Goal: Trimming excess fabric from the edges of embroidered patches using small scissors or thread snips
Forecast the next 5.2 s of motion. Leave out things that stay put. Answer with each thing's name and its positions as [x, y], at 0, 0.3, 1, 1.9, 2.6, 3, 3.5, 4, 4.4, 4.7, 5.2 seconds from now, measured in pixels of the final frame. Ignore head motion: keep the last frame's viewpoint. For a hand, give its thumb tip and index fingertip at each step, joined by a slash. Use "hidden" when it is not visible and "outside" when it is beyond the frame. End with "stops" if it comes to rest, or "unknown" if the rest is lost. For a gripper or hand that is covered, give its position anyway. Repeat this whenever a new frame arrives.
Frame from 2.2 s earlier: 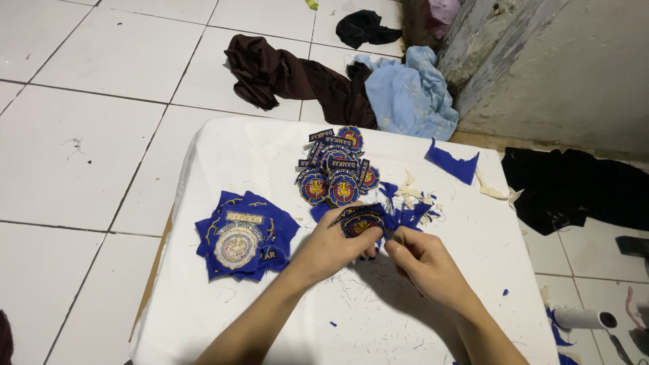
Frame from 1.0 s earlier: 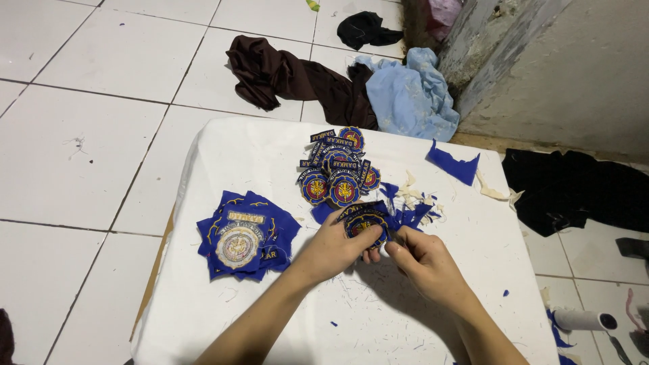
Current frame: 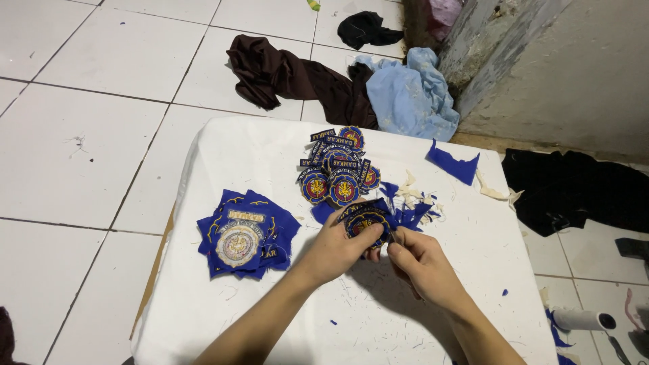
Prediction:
round blue embroidered DAMKAR patch: [366, 224] [367, 224] [368, 227] [367, 225] [372, 232] [361, 215] [358, 213] [352, 206] [356, 211] [358, 212] [366, 219]
small metal thread snips: [396, 237] [396, 238] [395, 238] [394, 233] [446, 222] [398, 241] [402, 238] [391, 234] [393, 233] [393, 231] [398, 230]
left hand: [381, 226]/[379, 236] [382, 227]/[381, 230] [383, 230]/[378, 230] [381, 228]/[382, 223] [382, 233]/[386, 221] [373, 215]/[376, 223] [368, 212]/[373, 227] [360, 204]/[361, 219] [368, 203]/[369, 218] [370, 205]/[373, 220] [382, 215]/[381, 226]
right hand: [389, 242]/[384, 260] [390, 243]/[404, 261] [389, 244]/[394, 264] [395, 243]/[401, 256] [429, 219]/[421, 209] [388, 248]/[397, 250] [388, 248]/[412, 254] [394, 237]/[385, 226] [394, 238]/[387, 247] [393, 235]/[387, 247] [394, 232]/[394, 246]

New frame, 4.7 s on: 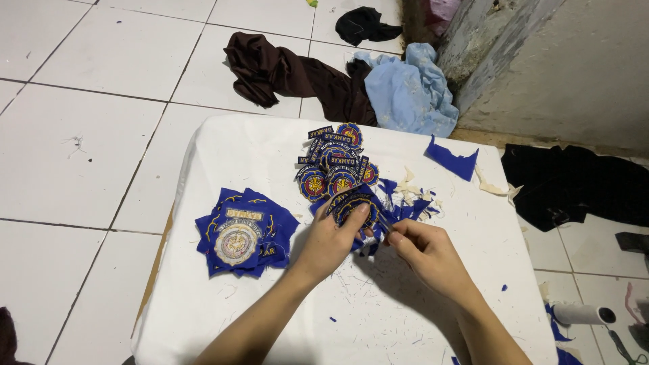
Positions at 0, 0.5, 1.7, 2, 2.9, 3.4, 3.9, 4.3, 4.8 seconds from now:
round blue embroidered DAMKAR patch: [355, 209] [364, 216] stops
left hand: [367, 202]/[370, 217] [379, 212]/[378, 223] [380, 219]/[377, 236] [376, 217]/[379, 226] [378, 218]/[383, 217] [375, 214]/[379, 212] [378, 215]/[379, 221] stops
right hand: [390, 232]/[386, 243] [392, 229]/[392, 243] [394, 239]/[400, 255] [395, 238]/[409, 256] [390, 237]/[400, 255] [391, 236]/[398, 255] [396, 237]/[411, 260] [395, 234]/[411, 260] [396, 230]/[405, 265]

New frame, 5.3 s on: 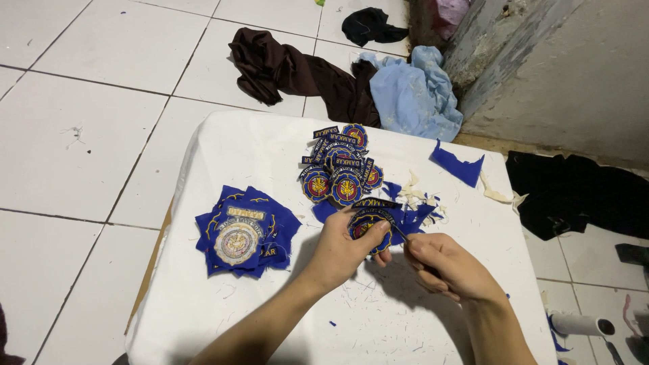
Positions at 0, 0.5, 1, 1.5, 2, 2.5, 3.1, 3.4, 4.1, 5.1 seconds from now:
round blue embroidered DAMKAR patch: [370, 228] [364, 222] [370, 229] [370, 230] [371, 231] [372, 231] [371, 233] [332, 198] [361, 217] [363, 215]
small metal thread snips: [403, 236] [414, 235] [406, 241] [403, 243] [404, 241] [405, 243] [406, 246] [411, 245] [423, 222] [400, 232]
left hand: [388, 223]/[388, 229] [383, 218]/[382, 222] [392, 229]/[386, 251] [389, 229]/[387, 231] [390, 229]/[390, 229] [390, 230]/[388, 232] [397, 235]/[389, 252] [349, 189]/[350, 202] [376, 217]/[379, 225] [379, 213]/[378, 208]
right hand: [409, 241]/[426, 269] [424, 234]/[425, 270] [418, 240]/[425, 274] [411, 244]/[424, 273] [413, 245]/[425, 270] [412, 245]/[424, 272] [415, 243]/[430, 275] [420, 239]/[433, 272] [401, 227]/[398, 232] [394, 243]/[412, 258]

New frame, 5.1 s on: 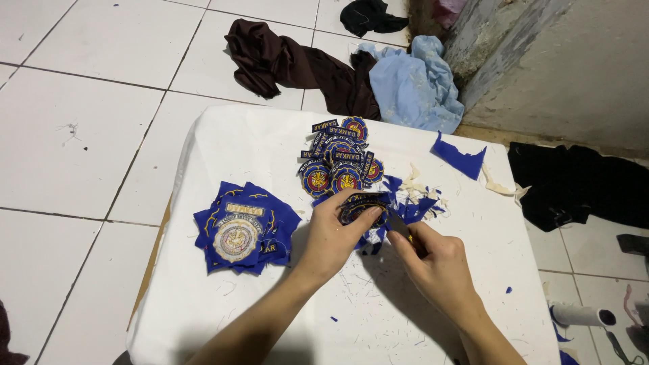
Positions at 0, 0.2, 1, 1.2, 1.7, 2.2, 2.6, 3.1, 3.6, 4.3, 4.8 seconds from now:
round blue embroidered DAMKAR patch: [363, 210] [366, 213] [369, 217] [369, 217] [370, 218] [363, 218] [366, 227] stops
left hand: [379, 208]/[378, 203] [382, 213]/[381, 210] [382, 213]/[388, 206] [383, 213]/[386, 208] [385, 215]/[388, 209] [376, 212]/[380, 210] [383, 216]/[386, 213] [383, 214]/[387, 214] [383, 214]/[389, 215] [384, 216]/[385, 220] [385, 219]/[386, 219]
right hand: [395, 238]/[412, 253] [394, 237]/[411, 255] [393, 234]/[404, 253] [395, 233]/[404, 254] [396, 234]/[405, 252] [397, 238]/[411, 253] [393, 239]/[405, 254] [395, 239]/[395, 251] [396, 240]/[406, 255] stops

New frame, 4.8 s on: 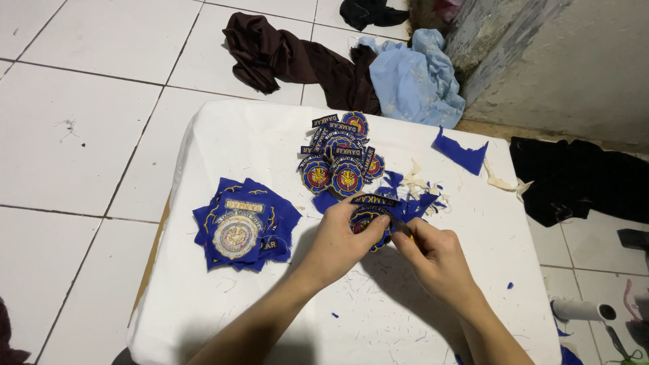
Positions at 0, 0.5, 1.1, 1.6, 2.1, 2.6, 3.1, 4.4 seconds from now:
small metal thread snips: [401, 227] [402, 226] [397, 227] [402, 228] [401, 230] [403, 227] [408, 239] [406, 235]
left hand: [385, 216]/[387, 216] [387, 218]/[389, 217] [382, 216]/[382, 215] [388, 221]/[393, 214] [385, 221]/[386, 221] [389, 218]/[385, 218] [376, 209]/[378, 204] [389, 226]/[392, 225]
right hand: [397, 236]/[406, 250] [399, 235]/[408, 251] [396, 235]/[412, 253] [396, 234]/[412, 252] [396, 233]/[402, 253] [400, 231]/[404, 253] [421, 237]/[416, 275] [416, 230]/[431, 266]

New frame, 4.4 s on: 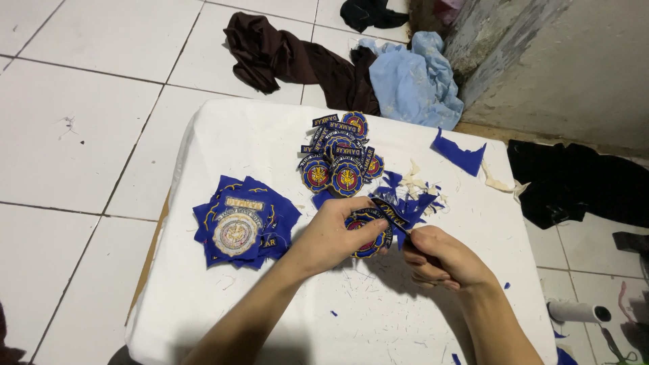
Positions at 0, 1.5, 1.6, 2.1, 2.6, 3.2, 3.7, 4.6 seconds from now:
round blue embroidered DAMKAR patch: [370, 229] [373, 231] [373, 230] [381, 235] [375, 243] [375, 245] [371, 222] [398, 205]
small metal thread snips: [406, 234] [416, 220] [417, 220] [416, 227] [403, 231] [402, 228] [417, 212] [449, 215]
left hand: [389, 224]/[392, 223] [394, 227]/[396, 224] [392, 224]/[392, 223] [375, 218]/[377, 203] [384, 212]/[391, 207] [387, 214]/[396, 209] [362, 196]/[372, 190] [372, 204]/[373, 201]
right hand: [416, 229]/[430, 265] [399, 232]/[397, 239] [398, 232]/[397, 236] [401, 226]/[403, 216] [393, 237]/[398, 236] [390, 235]/[397, 239] [407, 216]/[400, 220] [429, 209]/[433, 201]

